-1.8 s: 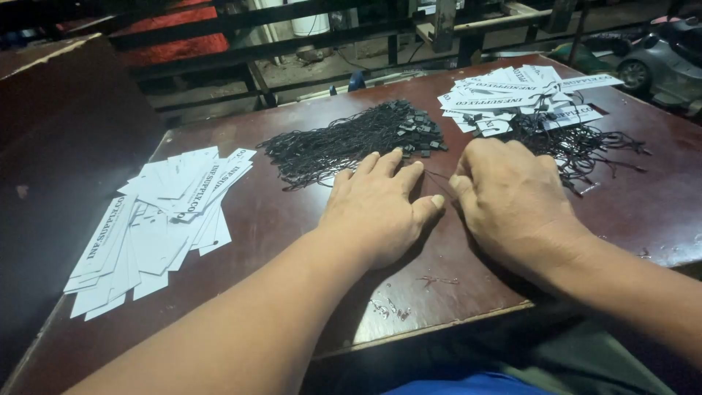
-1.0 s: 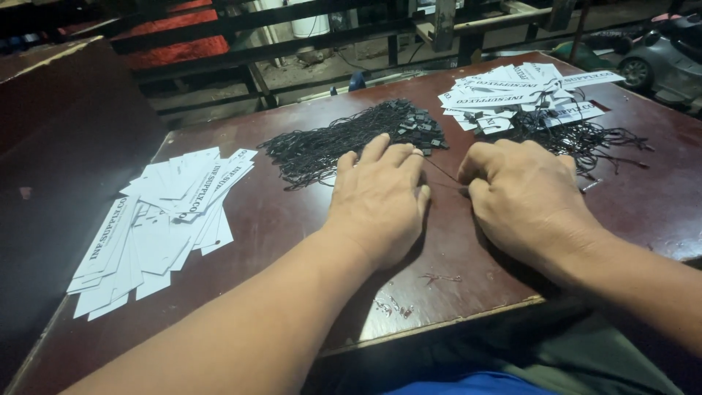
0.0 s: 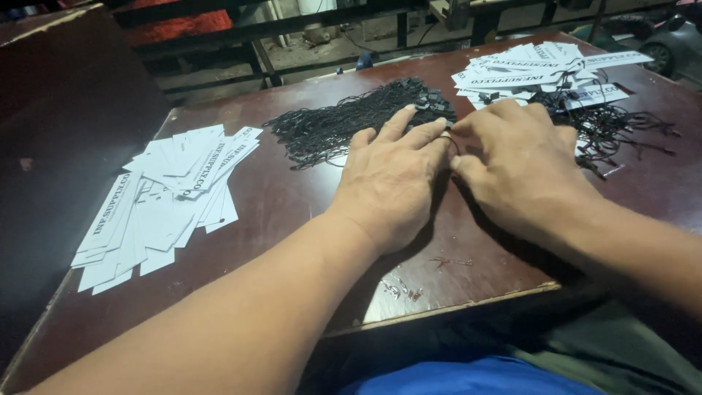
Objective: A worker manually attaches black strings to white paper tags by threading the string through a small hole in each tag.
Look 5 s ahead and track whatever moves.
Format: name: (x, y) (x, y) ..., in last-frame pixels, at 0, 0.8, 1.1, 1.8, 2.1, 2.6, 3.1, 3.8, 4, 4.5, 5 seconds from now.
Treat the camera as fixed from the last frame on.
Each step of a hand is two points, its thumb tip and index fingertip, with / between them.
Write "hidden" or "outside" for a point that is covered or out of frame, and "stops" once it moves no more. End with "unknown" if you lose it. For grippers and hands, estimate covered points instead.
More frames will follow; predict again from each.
black string with plastic fastener: (454, 146) (419, 151) (412, 153) (401, 157) (400, 157) (400, 157) (373, 175) (371, 191) (370, 193) (381, 197) (381, 196)
white printed paper tag: hidden hidden hidden hidden hidden hidden hidden hidden hidden (174, 167) (181, 154)
left hand: (434, 161)/(452, 143) (380, 155)/(401, 142) (374, 146)/(387, 136) (339, 152)/(344, 168) (344, 146)/(337, 178) (331, 147)/(336, 167) (364, 162)/(356, 178) (366, 159)/(357, 191) (369, 158)/(354, 191) (303, 152)/(306, 157) (203, 175)/(190, 183)
right hand: (456, 155)/(454, 137) (487, 138)/(481, 163) (490, 139)/(481, 163) (459, 147)/(461, 158) (457, 153)/(462, 159) (456, 154)/(462, 162) (377, 185)/(371, 154) (371, 181)/(374, 184) (381, 178)/(374, 178) (373, 159)/(378, 178) (372, 158)/(376, 178)

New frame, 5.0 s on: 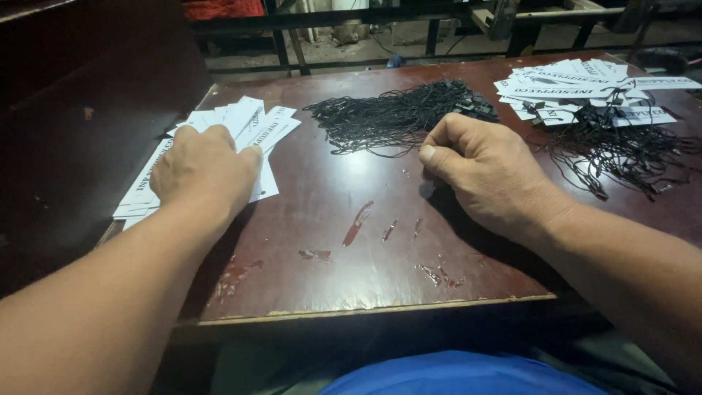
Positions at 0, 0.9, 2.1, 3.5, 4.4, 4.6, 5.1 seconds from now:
white printed paper tag: (234, 124) (224, 117) (211, 126) (325, 129) (407, 172) (404, 176) (408, 180)
left hand: (249, 149)/(233, 155) (207, 134)/(196, 142) (187, 150)/(172, 131) (322, 139)/(325, 112) (406, 166)/(412, 141) (409, 169)/(417, 144) (409, 148)/(427, 152)
right hand: (422, 148)/(423, 168) (427, 146)/(429, 165) (429, 146)/(431, 164) (431, 144)/(431, 163) (428, 147)/(428, 162) (423, 150)/(423, 165) (416, 162)/(423, 165)

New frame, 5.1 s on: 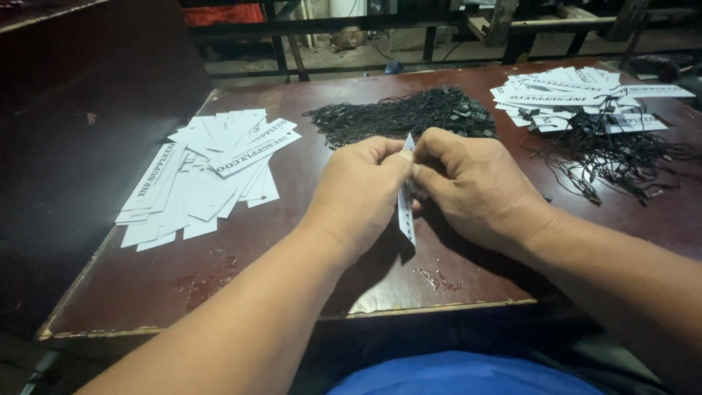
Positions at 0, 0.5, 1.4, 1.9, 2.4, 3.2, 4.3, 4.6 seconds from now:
white printed paper tag: (407, 190) (407, 194) (405, 196) (411, 198) (415, 200) (418, 200) (416, 197) (415, 194)
left hand: (408, 157)/(426, 160) (408, 158)/(428, 173) (405, 159)/(425, 167) (424, 162)/(439, 161) (437, 161)/(431, 156) (443, 166)/(433, 150) (435, 163)/(431, 145) (434, 161)/(426, 146)
right hand: (414, 170)/(422, 173) (419, 160)/(424, 174) (417, 168)/(421, 177) (430, 157)/(428, 169) (430, 170)/(424, 179) (434, 167)/(431, 177) (433, 162)/(429, 170) (425, 163)/(424, 176)

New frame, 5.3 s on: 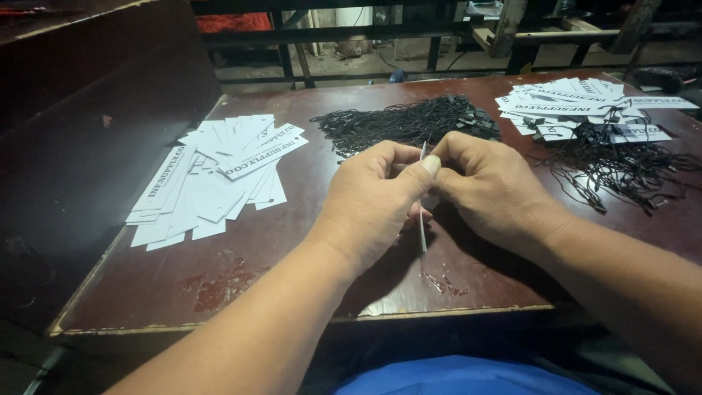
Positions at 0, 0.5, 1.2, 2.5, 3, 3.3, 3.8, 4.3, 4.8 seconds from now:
left hand: (435, 162)/(436, 168) (432, 162)/(426, 153) (439, 167)/(420, 150) (445, 171)/(444, 171) (438, 166)/(438, 164) (436, 165)/(435, 163) (446, 172)/(445, 169) stops
right hand: (429, 172)/(431, 182) (424, 177)/(429, 192) (425, 169)/(430, 183) (437, 160)/(437, 171) (433, 168)/(433, 179) (423, 180)/(425, 188) (434, 158)/(437, 168) (435, 165)/(437, 178) (437, 167)/(434, 173)

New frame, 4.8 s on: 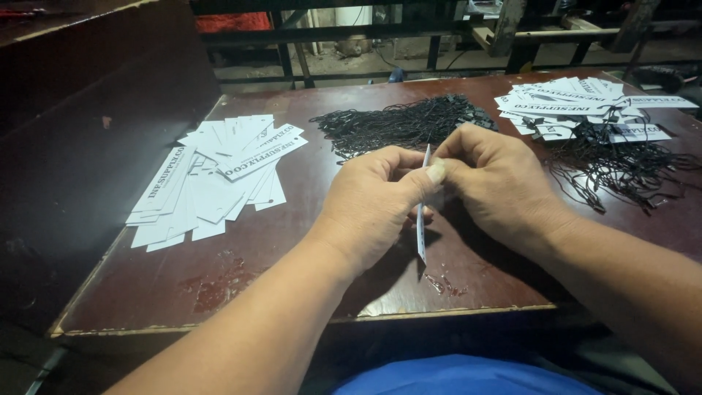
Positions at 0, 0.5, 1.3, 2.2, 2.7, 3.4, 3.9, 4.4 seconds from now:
left hand: (442, 171)/(445, 170) (439, 171)/(440, 170) (434, 168)/(435, 169) (435, 169)/(440, 170) (434, 169)/(441, 170) (435, 168)/(434, 166) (434, 167)/(430, 167) (437, 171)/(436, 172)
right hand: (437, 168)/(434, 174) (428, 175)/(429, 181) (428, 174)/(431, 187) (428, 173)/(428, 188) (424, 172)/(428, 185) stops

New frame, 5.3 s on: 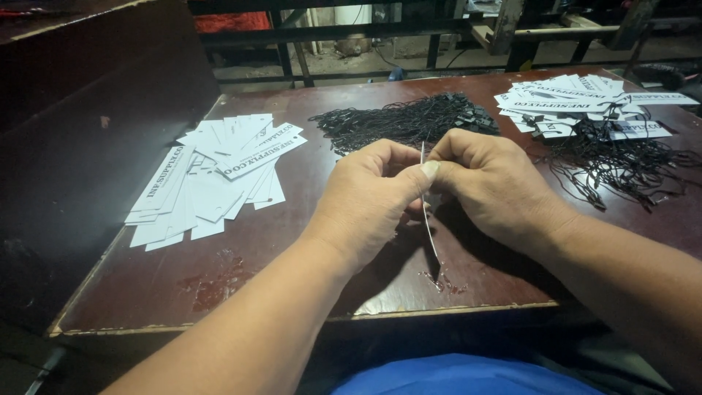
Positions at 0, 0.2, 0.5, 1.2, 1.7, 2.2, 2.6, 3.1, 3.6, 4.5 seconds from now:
white printed paper tag: (424, 203) (428, 206) (414, 208) (421, 207) (417, 215) (414, 219) (418, 222) stops
left hand: (435, 168)/(433, 169) (437, 169)/(433, 169) (428, 160)/(430, 177) (421, 153)/(417, 174) (420, 161)/(415, 179) (414, 161)/(410, 181) stops

